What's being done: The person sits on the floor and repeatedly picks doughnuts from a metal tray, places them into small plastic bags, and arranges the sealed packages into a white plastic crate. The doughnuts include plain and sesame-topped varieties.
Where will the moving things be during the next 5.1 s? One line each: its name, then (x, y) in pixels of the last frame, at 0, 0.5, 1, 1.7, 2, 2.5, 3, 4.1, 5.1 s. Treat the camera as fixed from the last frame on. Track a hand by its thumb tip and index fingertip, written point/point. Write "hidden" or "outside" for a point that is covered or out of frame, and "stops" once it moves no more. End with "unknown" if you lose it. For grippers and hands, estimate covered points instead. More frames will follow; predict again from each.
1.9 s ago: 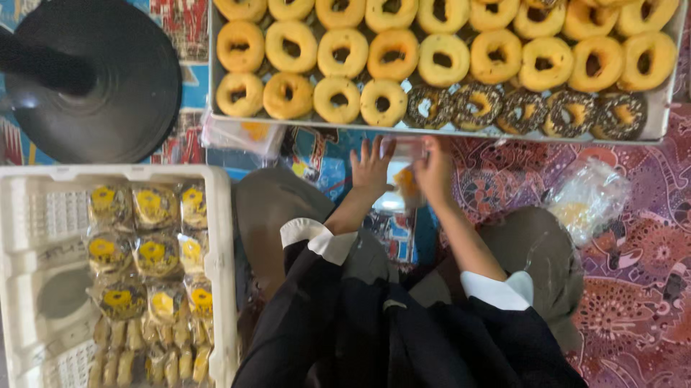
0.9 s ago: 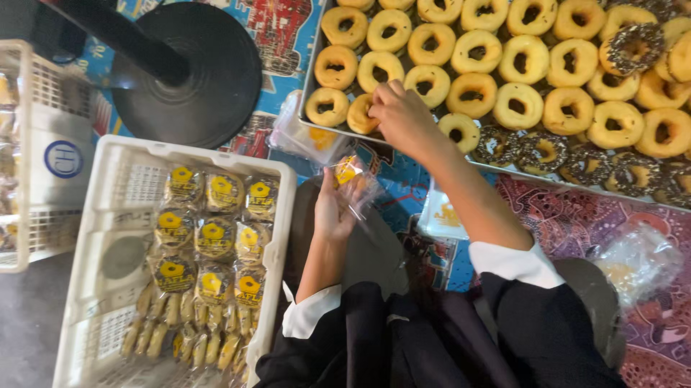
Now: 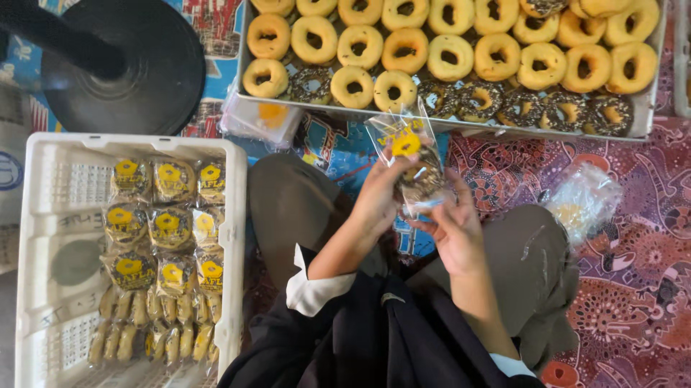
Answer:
ring doughnut: (420, 179) (432, 223) (368, 227) (303, 230) (467, 148) (475, 162) stops
ring doughnut: (395, 92) (395, 92) (395, 92) (395, 92) (395, 92) (395, 92) (395, 92) (418, 188) hidden
clear bag with yellow logo: (408, 151) (441, 220) (358, 226) (302, 231) (466, 148) (475, 162) stops
clear bag with yellow logo: (405, 163) (405, 163) (405, 163) (405, 163) (405, 163) (408, 178) (338, 143) (412, 168) hidden
left hand: (422, 167)/(425, 150) (423, 196)/(435, 190) (432, 273)/(438, 268) (302, 251)/(299, 243) (394, 189)/(387, 160) (397, 188)/(392, 144) (323, 132)/(346, 130) (425, 177)/(424, 152) (414, 262)/(427, 270)
right hand: (444, 193)/(444, 166) (454, 197)/(450, 184) (436, 286)/(418, 254) (327, 229)/(332, 223) (470, 154)/(485, 152) (395, 156)/(396, 152) (377, 147)/(381, 135) (427, 204)/(448, 158) (423, 287)/(419, 262)

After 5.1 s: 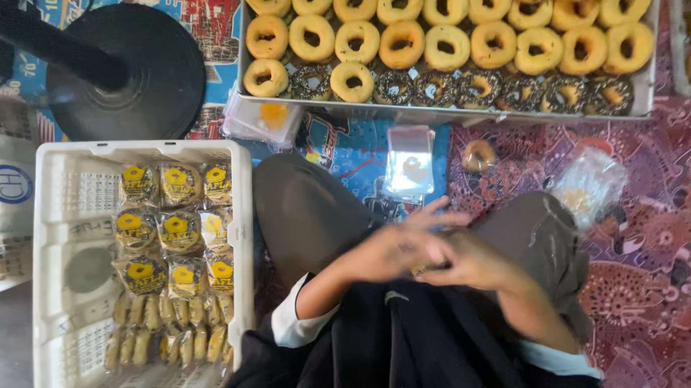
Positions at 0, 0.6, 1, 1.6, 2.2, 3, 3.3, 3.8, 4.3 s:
ring doughnut: hidden (319, 227) (474, 125) (479, 145) stops
ring doughnut: (447, 47) (447, 47) (447, 47) (447, 47) (444, 29) (418, 142) (426, 205) (390, 205) (358, 205)
clear bag with yellow logo: hidden (319, 227) (475, 124) (479, 145) stops
clear bag with yellow logo: (409, 162) (409, 162) (409, 162) (416, 145) (354, 124) (419, 148) (427, 201) (390, 203) (358, 205)
left hand: (416, 248)/(429, 256) (305, 243)/(304, 240) (396, 172)/(390, 151) (406, 150)/(378, 110) (326, 125)/(353, 111) (422, 144)/(426, 130) (418, 188)/(426, 174) (446, 278)/(458, 274) (334, 210)/(338, 210)
right hand: (427, 277)/(422, 253) (335, 230)/(337, 225) (477, 131)/(490, 123) (397, 144)/(405, 145) (445, 57)/(452, 43) (437, 179)/(463, 144) (443, 186)/(440, 174) (544, 213)/(517, 164) (386, 197)/(380, 193)

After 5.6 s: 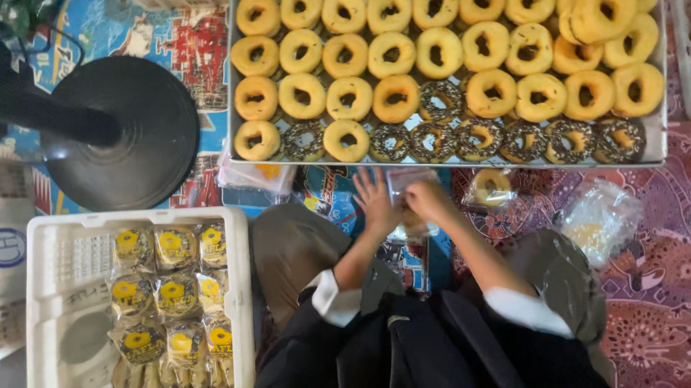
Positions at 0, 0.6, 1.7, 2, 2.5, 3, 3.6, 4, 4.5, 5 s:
ring doughnut: (484, 190) (484, 190) (484, 190) (484, 190) (484, 190) (484, 190) (484, 190) (484, 190) (484, 190) (474, 205)
ring doughnut: (491, 188) (491, 188) (491, 188) (491, 188) (491, 188) (491, 188) (489, 223) (242, 350) hidden hidden
ring doughnut: (396, 98) (402, 110) (426, 264) (428, 290) (433, 339) (318, 291) (504, 223) (253, 334) (208, 368) (208, 379)
clear bag with yellow logo: (484, 190) (484, 190) (484, 190) (484, 190) (484, 190) (484, 190) (484, 190) (484, 190) (484, 190) (474, 205)
clear bag with yellow logo: (491, 188) (491, 188) (491, 188) (491, 188) (491, 188) (491, 188) (489, 223) (242, 349) hidden hidden
clear bag with yellow logo: (413, 205) (355, 209) (426, 256) (428, 280) (432, 323) (317, 290) (501, 220) (254, 332) (208, 368) (208, 379)
left hand: (404, 202)/(375, 163) (329, 197)/(354, 189) (417, 246)/(413, 226) (445, 307)/(443, 304) (425, 317)/(448, 300) (311, 313)/(304, 304) (471, 225)/(464, 201) (246, 358)/(226, 319) (203, 379)/(204, 378) (210, 383)/(189, 377)
right hand: (405, 201)/(404, 199) (408, 133)/(412, 123) (442, 252)/(440, 246) (480, 302)/(475, 292) (427, 336)/(425, 316) (338, 279)/(338, 276) (516, 219)/(498, 212) (395, 311)/(378, 306) (508, 207)/(502, 195) (468, 208)/(493, 184)

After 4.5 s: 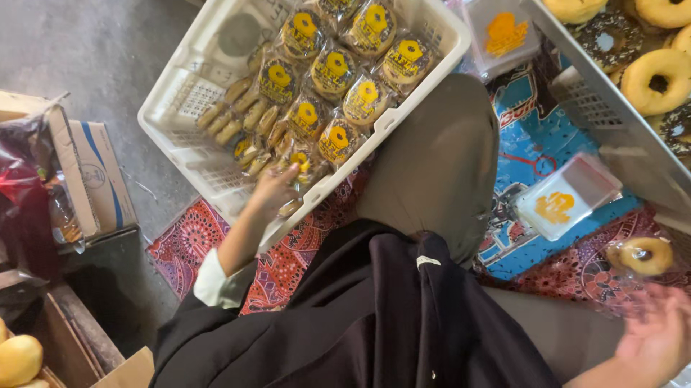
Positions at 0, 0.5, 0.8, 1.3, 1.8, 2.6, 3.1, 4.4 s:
ring doughnut: hidden (625, 267) (403, 250) hidden hidden hidden hidden hidden
ring doughnut: (645, 255) (650, 269) (418, 237) (283, 189) (290, 210) stops
ring doughnut: (299, 163) (307, 169) (313, 174) stops
clear bag with yellow logo: hidden (625, 267) (403, 254) hidden hidden hidden hidden hidden
clear bag with yellow logo: (645, 255) (650, 269) (420, 233) (283, 189) (290, 210) stops
clear bag with yellow logo: (299, 163) (307, 169) (313, 174) stops
clear bag with yellow logo: (565, 198) (565, 198) (565, 198) (565, 198) (565, 198) (522, 123) (589, 128) hidden
left hand: (295, 166)/(289, 166) (341, 171)/(327, 153) (418, 220)/(439, 199) (284, 185)/(286, 165) (572, 211)/(584, 189) (514, 99)/(534, 111) (580, 100)/(602, 115) (587, 335)/(599, 342)
right hand: (677, 301)/(675, 287) (645, 265)/outside (432, 263)/(426, 253) (501, 278)/(530, 260) (623, 250)/(643, 233) (635, 167)/(653, 138) (632, 243)/(617, 209) (654, 354)/outside

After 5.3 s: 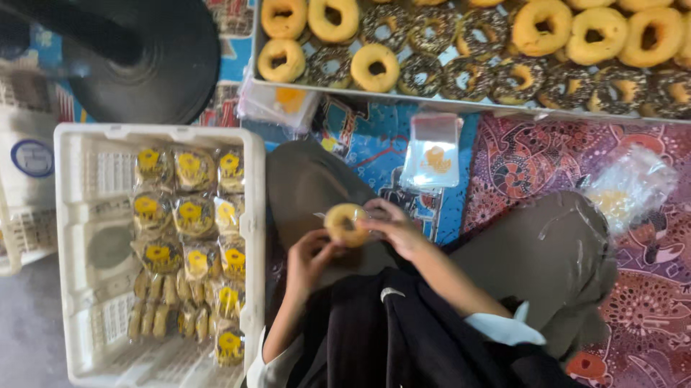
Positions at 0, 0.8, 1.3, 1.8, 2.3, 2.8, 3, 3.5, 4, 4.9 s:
ring doughnut: (347, 224) (482, 164) (482, 164) (482, 164) (482, 164) (482, 164) (482, 164) (482, 164) (482, 164) hidden
ring doughnut: (375, 68) (375, 68) (360, 87) (406, 158) (422, 154) (428, 244) (431, 286) (403, 251) (358, 210) (498, 157)
clear bag with yellow logo: (347, 224) (482, 164) (482, 164) (482, 164) (482, 164) (482, 164) (482, 164) (482, 164) (482, 164) hidden
clear bag with yellow logo: (433, 152) (426, 173) (305, 149) (341, 112) (419, 146) (428, 241) (432, 285) (401, 246) (358, 210) (498, 157)
clear bag with yellow logo: hidden hidden hidden hidden hidden (415, 178) (415, 178) (415, 178) (415, 178) (450, 124)
left hand: (342, 245)/(334, 234) (417, 181)/(405, 129) (288, 147)/(309, 134) (323, 106)/(354, 103) (425, 147)/(431, 135) (428, 229)/(437, 230) (427, 262)/(440, 267) (383, 215)/(389, 213) (348, 229)/(343, 215) (424, 159)/(403, 125)
right hand: (370, 226)/(370, 214) (412, 169)/(419, 161) (350, 110)/(366, 104) (428, 147)/(409, 142) (429, 187)/(463, 147) (448, 239)/(440, 222) (492, 246)/(491, 220) (430, 213)/(417, 209) (378, 215)/(381, 205) (443, 148)/(462, 126)

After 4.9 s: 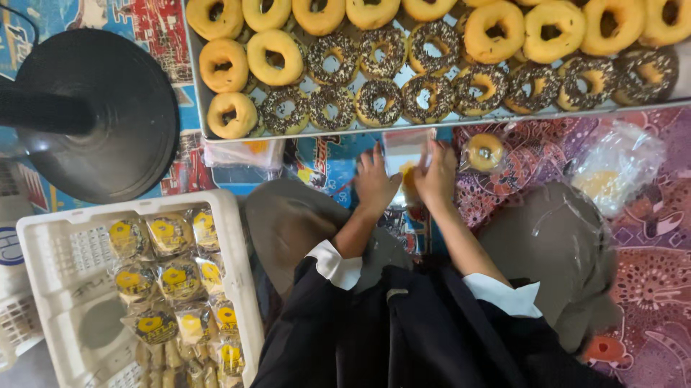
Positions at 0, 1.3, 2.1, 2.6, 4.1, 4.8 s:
ring doughnut: (232, 115) (252, 130) (385, 236) (401, 338) (479, 169) (471, 188)
clear bag with yellow logo: (409, 169) (174, 227) (375, 274) (404, 368) (479, 170) (469, 190)
clear bag with yellow logo: hidden (401, 191) (401, 191) (401, 191) (401, 191) (325, 191)
left hand: (401, 177)/(375, 144) (209, 191)/(229, 169) (381, 220)/(378, 204) (408, 321)/(424, 311) (404, 192)/(388, 151) (311, 177)/(335, 172)
right hand: (419, 165)/(435, 141) (279, 142)/(276, 133) (413, 244)/(410, 237) (480, 279)/(467, 264) (471, 163)/(481, 152) (343, 251)/(331, 227)

